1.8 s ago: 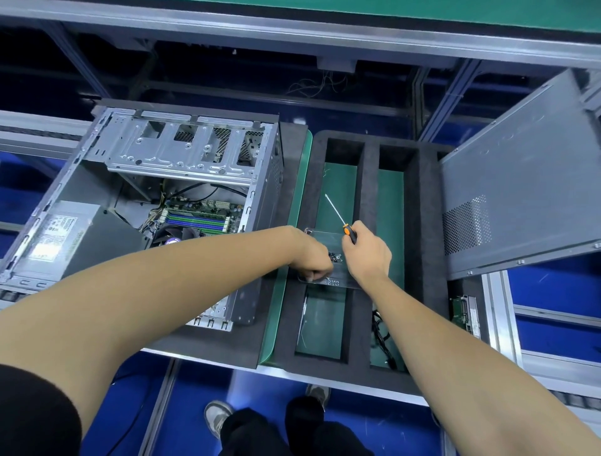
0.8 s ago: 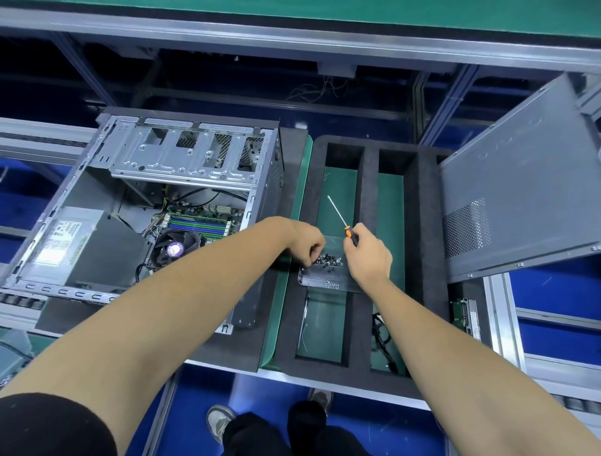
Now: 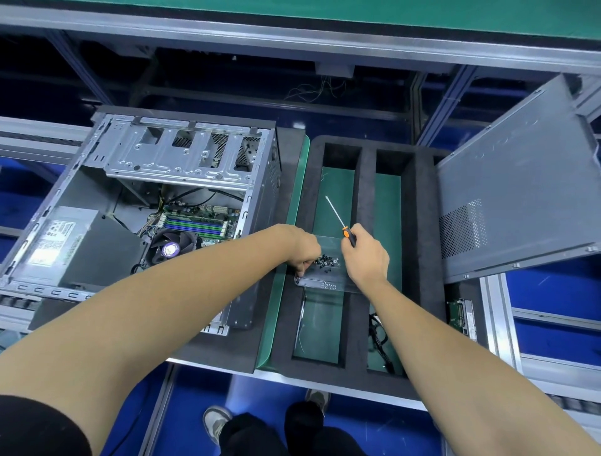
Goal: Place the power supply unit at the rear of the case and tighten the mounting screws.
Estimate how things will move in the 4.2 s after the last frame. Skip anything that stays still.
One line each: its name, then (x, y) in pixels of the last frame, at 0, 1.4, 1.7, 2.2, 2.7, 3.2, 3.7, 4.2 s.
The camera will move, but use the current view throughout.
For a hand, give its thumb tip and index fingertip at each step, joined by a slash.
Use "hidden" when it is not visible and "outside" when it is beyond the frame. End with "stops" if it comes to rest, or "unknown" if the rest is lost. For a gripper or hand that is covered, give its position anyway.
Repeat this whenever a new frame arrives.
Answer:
orange and black screwdriver: (345, 230) (346, 229) (347, 229) (348, 228) (349, 227) (357, 216) (359, 228) (362, 223)
left hand: (302, 273)/(297, 267) (329, 247)/(325, 248) (327, 249)/(329, 255) (338, 262)/(333, 253) (337, 240)/(337, 243) (331, 259)/(326, 268) (341, 262)/(341, 259) (326, 239)/(314, 249)

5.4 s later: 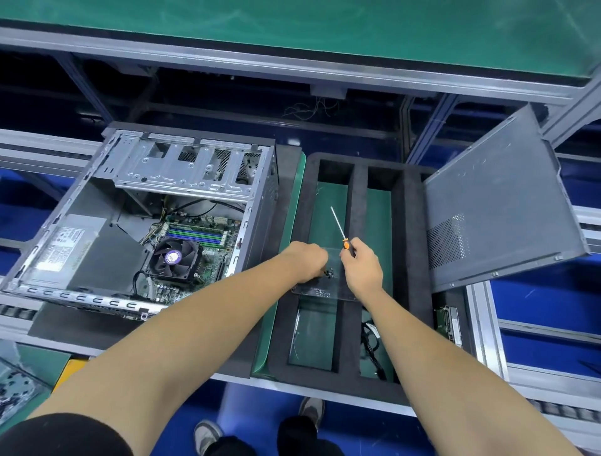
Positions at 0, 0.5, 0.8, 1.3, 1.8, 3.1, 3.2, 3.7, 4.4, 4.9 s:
orange and black screwdriver: (346, 242) (343, 237) (329, 208) (339, 238) (344, 251) (343, 241) (346, 243) (349, 256) stops
left hand: (319, 268)/(313, 263) (322, 252)/(316, 258) (323, 216)/(316, 225) (309, 268)/(305, 265) (311, 291)/(323, 281) (317, 262)/(308, 267) (315, 272)/(307, 279) (323, 293)/(324, 281) (316, 277)/(322, 278) (298, 270)/(310, 266)
right hand: (348, 251)/(350, 260) (345, 248)/(349, 255) (327, 219)/(333, 228) (340, 250)/(345, 259) (346, 264)/(348, 271) (346, 253)/(350, 261) (347, 256)/(351, 265) (351, 268)/(353, 275) stops

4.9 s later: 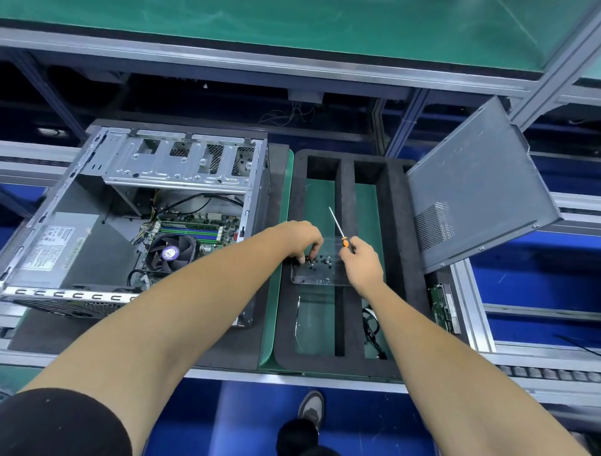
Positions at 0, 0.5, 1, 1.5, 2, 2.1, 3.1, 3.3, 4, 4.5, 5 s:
orange and black screwdriver: (345, 241) (345, 241) (344, 239) (282, 176) (7, 248) outside (18, 384) (33, 382) (28, 371) stops
left hand: (297, 260)/(308, 255) (305, 265)/(312, 259) (315, 258)/(313, 256) (247, 167)/(247, 177) outside outside (32, 314)/(45, 321) (51, 316)/(69, 322) (51, 300)/(62, 311) (54, 304)/(73, 310) (51, 306)/(70, 310)
right hand: (348, 251)/(348, 258) (347, 250)/(351, 258) (347, 250)/(348, 256) (280, 197)/(291, 205) (13, 267)/(14, 277) outside (15, 402)/(5, 409) (35, 390)/(18, 409) (33, 383)/(8, 399) (24, 388)/(7, 398) (28, 382)/(12, 391)

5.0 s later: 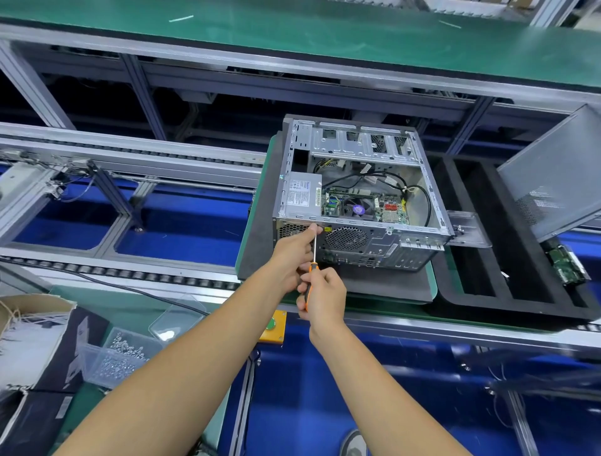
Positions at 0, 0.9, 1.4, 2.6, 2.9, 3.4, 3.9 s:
left hand: (316, 227)/(323, 234) (314, 230)/(324, 233) (311, 226)/(323, 236) (323, 175)/(302, 180) stops
right hand: (310, 278)/(305, 281) (314, 278)/(306, 281) (317, 274)/(309, 278) (309, 273)/(314, 276) (306, 278)/(307, 281) (315, 280)/(320, 282) (295, 277)/(294, 278)

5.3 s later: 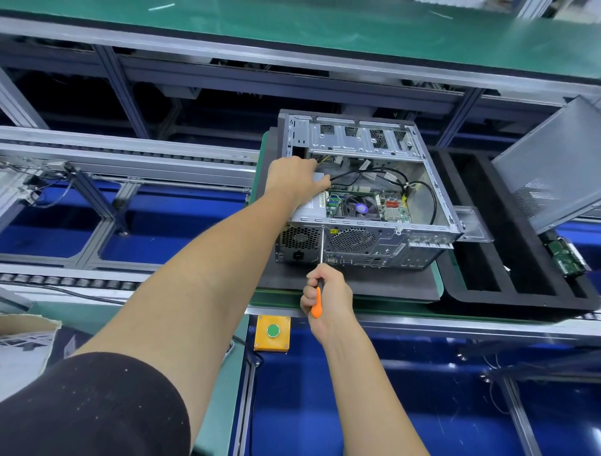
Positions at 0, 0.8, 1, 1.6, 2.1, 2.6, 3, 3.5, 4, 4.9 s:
orange and black screwdriver: (320, 273) (319, 270) (322, 270) (324, 271) (320, 268) (322, 267) (326, 268) (322, 267) (304, 259) (301, 271)
left hand: (324, 173)/(304, 179) (325, 174)/(305, 180) (326, 174)/(305, 179) (326, 174)/(304, 179) (325, 174)/(304, 179) (325, 174)/(304, 180) (325, 174)/(305, 179) (325, 173)/(305, 178) (254, 197)/(260, 190) (279, 272)/(291, 258)
right hand: (306, 280)/(316, 282) (309, 276)/(304, 276) (316, 277)/(312, 274) (322, 278)/(318, 281) (311, 272)/(314, 274) (313, 265)/(315, 271) (321, 271)/(326, 273) (308, 264)/(324, 279) (303, 269)/(304, 264) (308, 276)/(306, 277)

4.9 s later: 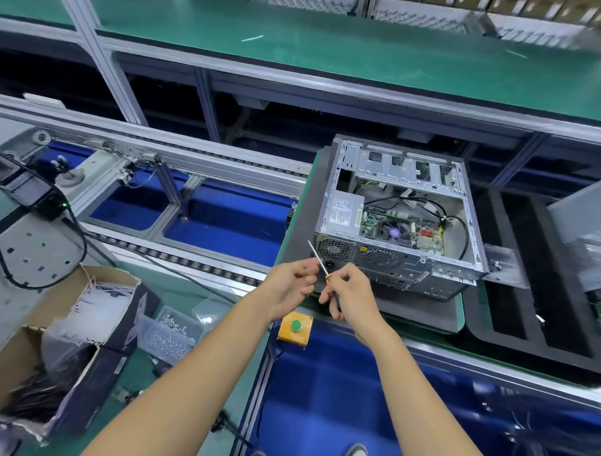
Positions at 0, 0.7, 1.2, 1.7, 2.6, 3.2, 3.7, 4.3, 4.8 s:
orange and black screwdriver: (328, 277) (348, 285) (356, 288) (355, 294) (341, 285) (328, 277) (320, 278) stops
left hand: (310, 274)/(322, 265) (317, 264)/(329, 271) (330, 259)/(333, 267) (326, 256)/(329, 265) (326, 249)/(331, 252) (325, 242)/(330, 244) (325, 240)/(329, 246) stops
right hand: (334, 283)/(332, 283) (353, 288)/(354, 290) (361, 293)/(362, 294) (362, 298)/(360, 298) (341, 292)/(351, 294) (327, 282)/(327, 286) (315, 281)/(315, 284) (309, 278)/(307, 279) (313, 277)/(305, 282)

